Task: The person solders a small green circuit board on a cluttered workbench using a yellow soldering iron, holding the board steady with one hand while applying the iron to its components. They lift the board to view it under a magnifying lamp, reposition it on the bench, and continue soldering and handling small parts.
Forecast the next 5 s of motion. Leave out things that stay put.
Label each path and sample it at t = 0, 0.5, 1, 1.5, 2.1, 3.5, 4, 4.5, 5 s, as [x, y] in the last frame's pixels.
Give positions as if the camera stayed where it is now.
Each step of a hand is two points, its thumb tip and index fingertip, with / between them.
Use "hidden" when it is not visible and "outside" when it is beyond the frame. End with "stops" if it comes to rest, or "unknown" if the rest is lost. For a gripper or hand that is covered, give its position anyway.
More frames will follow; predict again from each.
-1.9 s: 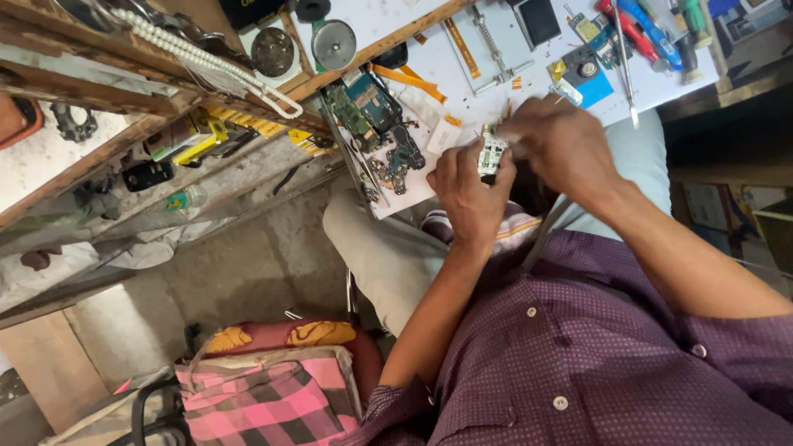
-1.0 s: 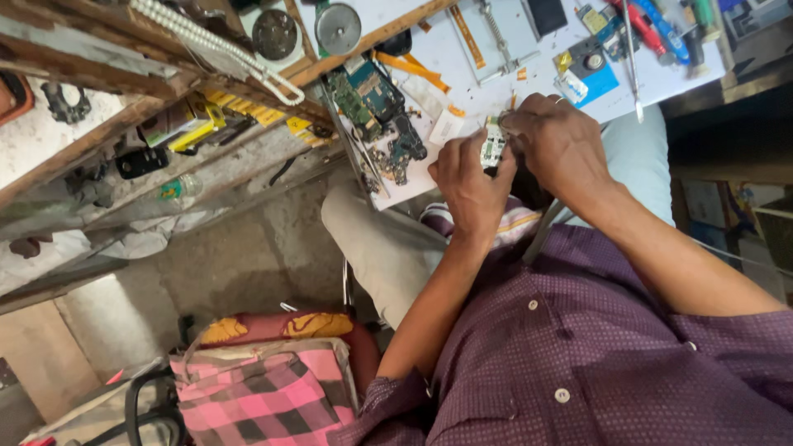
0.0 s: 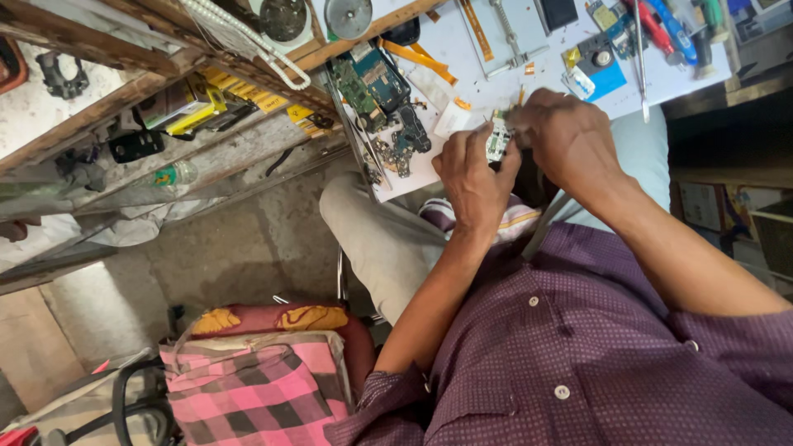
small green and white circuit board: [498, 139] [499, 137] [498, 121] [506, 133] stops
small phone display with orange ribbon: [452, 119] [452, 119] [452, 119] [451, 120] [448, 153] stops
small pale scraping tool: [511, 112] [507, 113] [566, 95] [553, 113] hidden hidden hidden hidden hidden
left hand: [513, 147]/[491, 125] [515, 142]/[490, 119] [479, 126]/[472, 111] [458, 127]/[435, 106] [453, 161]/[440, 134] stops
right hand: [527, 126]/[515, 120] [526, 127]/[513, 109] [560, 100]/[557, 82] [553, 118]/[546, 101] [482, 142]/[458, 134] [485, 145]/[460, 137] stops

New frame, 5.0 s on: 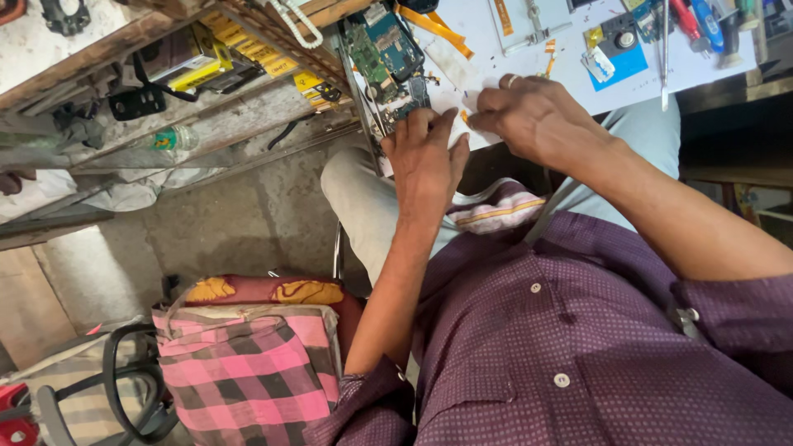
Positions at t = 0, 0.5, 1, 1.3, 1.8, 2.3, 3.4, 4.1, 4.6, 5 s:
small phone display with orange ribbon: [458, 128] [459, 129] [459, 129] [457, 130] [453, 95] [450, 110] [477, 154] stops
small pale scraping tool: hidden hidden hidden hidden [536, 83] [541, 85] [482, 135] [480, 136] hidden hidden
left hand: [465, 138]/[453, 109] [466, 138]/[454, 110] [466, 139]/[454, 111] [464, 140]/[452, 111] [471, 94]/[442, 70] [428, 104]/[447, 100] [470, 150]/[475, 159] [474, 147]/[480, 154] stops
right hand: [499, 126]/[473, 123] [498, 129]/[473, 122] [499, 122]/[471, 119] [516, 115]/[483, 107] [532, 93]/[531, 75] [536, 96]/[534, 79] [500, 134]/[480, 131] [512, 129]/[478, 131] [516, 125]/[483, 131] [515, 119]/[485, 123]

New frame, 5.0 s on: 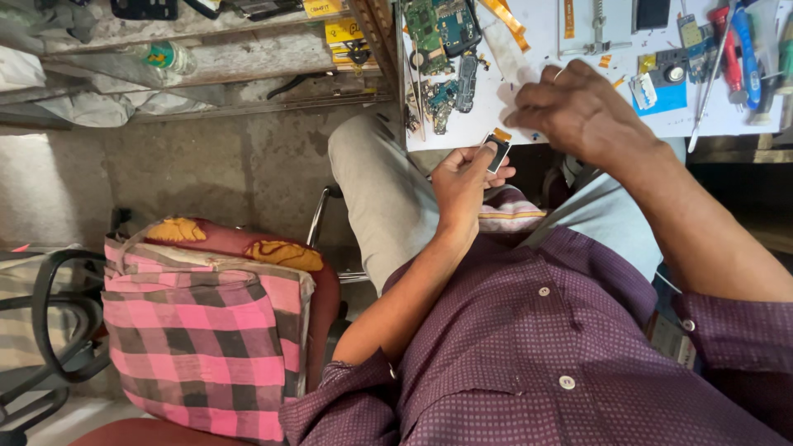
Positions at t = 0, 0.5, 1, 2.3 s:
small phone display with orange ribbon: [496, 152] [491, 151] [489, 150] [496, 100]
left hand: [490, 147]/[494, 154] [486, 146]/[489, 154] [484, 143]/[488, 150] [499, 101]/[487, 92]
right hand: [539, 128]/[510, 125] [545, 131]/[509, 126] [541, 128]/[509, 127] [664, 137]/[674, 125]

